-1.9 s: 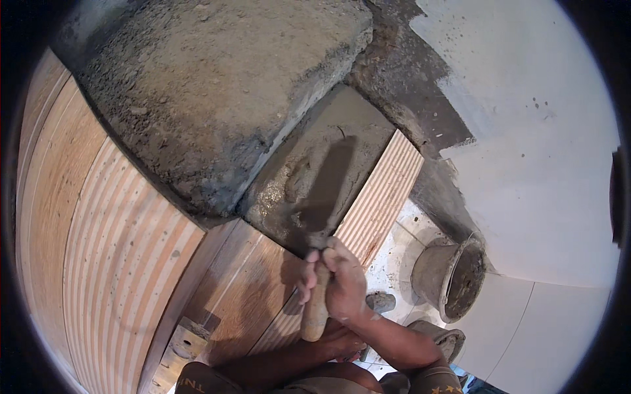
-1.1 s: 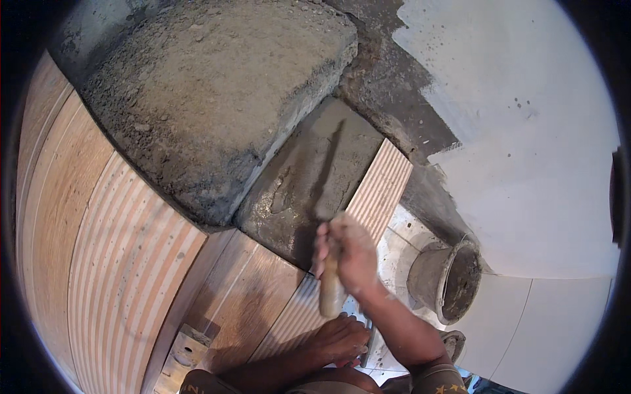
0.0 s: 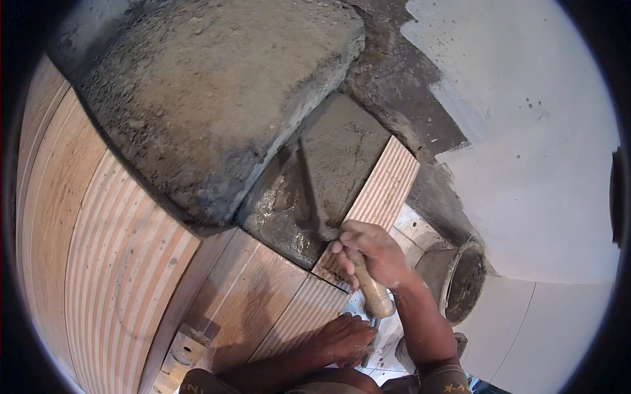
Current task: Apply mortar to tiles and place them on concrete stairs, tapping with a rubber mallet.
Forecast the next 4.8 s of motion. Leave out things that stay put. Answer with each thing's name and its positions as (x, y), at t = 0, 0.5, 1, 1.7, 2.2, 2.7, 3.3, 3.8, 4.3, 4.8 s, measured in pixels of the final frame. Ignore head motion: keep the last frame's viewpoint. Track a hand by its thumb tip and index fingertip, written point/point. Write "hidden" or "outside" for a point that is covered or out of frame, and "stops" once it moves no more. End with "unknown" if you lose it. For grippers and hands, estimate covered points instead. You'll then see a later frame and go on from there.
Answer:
steel trowel with wooden handle: (326, 223) (317, 234) (338, 229) (330, 238) (330, 241) (334, 207) (323, 170) (317, 165) (315, 145) (347, 177)
left hand: (368, 353)/(371, 331) (362, 344)/(359, 338) (364, 350)/(366, 335) (363, 347)/(369, 333) (359, 353)/(374, 331) (366, 351)/(364, 340) (365, 355)/(372, 334) (366, 356)/(377, 331) (371, 351)/(373, 332) (369, 346)/(370, 331)
right hand: (343, 235)/(336, 251) (328, 246)/(319, 262) (357, 252)/(345, 257) (366, 259)/(367, 252) (363, 241)/(359, 227) (361, 208)/(368, 196) (352, 163)/(358, 154) (341, 158)/(345, 147) (335, 138)/(337, 127) (380, 185)/(388, 170)

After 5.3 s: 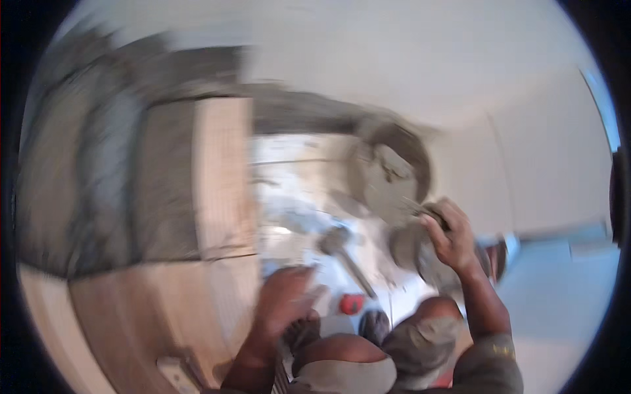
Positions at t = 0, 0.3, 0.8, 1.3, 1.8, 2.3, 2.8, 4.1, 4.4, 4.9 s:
steel trowel with wooden handle: (402, 200) (463, 270) (458, 269) (463, 271) (438, 272) (444, 273) (457, 232) (183, 198) (183, 127) (177, 210)
left hand: (320, 290)/(312, 268) (306, 290)/(300, 266) (298, 290)/(294, 263) (297, 291)/(296, 264) (297, 291)/(294, 265) (300, 292)/(296, 265) (303, 293)/(296, 268) (327, 288)/(318, 264) (330, 289)/(321, 266) (327, 296)/(321, 270)
right hand: (423, 221)/(427, 215) (466, 284)/(458, 292) (461, 277)/(451, 285) (453, 288)/(454, 288) (441, 285)/(443, 285) (441, 289)/(439, 289) (451, 260)/(451, 253) (209, 202)/(209, 184) (192, 132)/(204, 120) (199, 217)/(211, 204)

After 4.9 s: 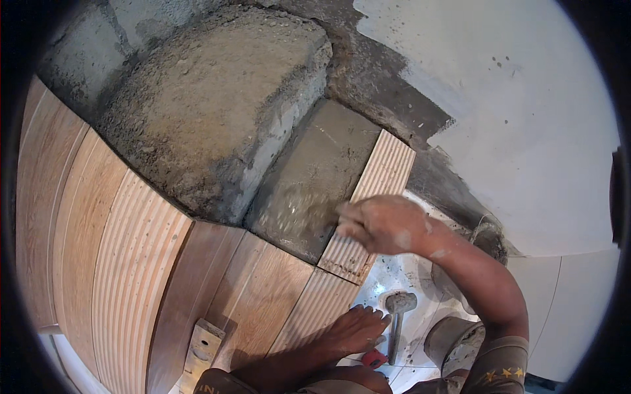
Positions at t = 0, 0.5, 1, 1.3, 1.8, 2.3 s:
steel trowel with wooden handle: (323, 207) (326, 204) (363, 147) (331, 203) (477, 189) (494, 352)
left hand: (374, 342)/(386, 320) (375, 339)/(384, 321) (378, 338)/(386, 318) (376, 340)/(382, 320) (377, 338)/(384, 315) (369, 332)/(373, 307)
right hand: (345, 228)/(354, 222) (345, 222)/(357, 223) (376, 170)/(381, 160) (359, 208)/(369, 210) (473, 249)/(485, 234) (484, 379)/(493, 369)

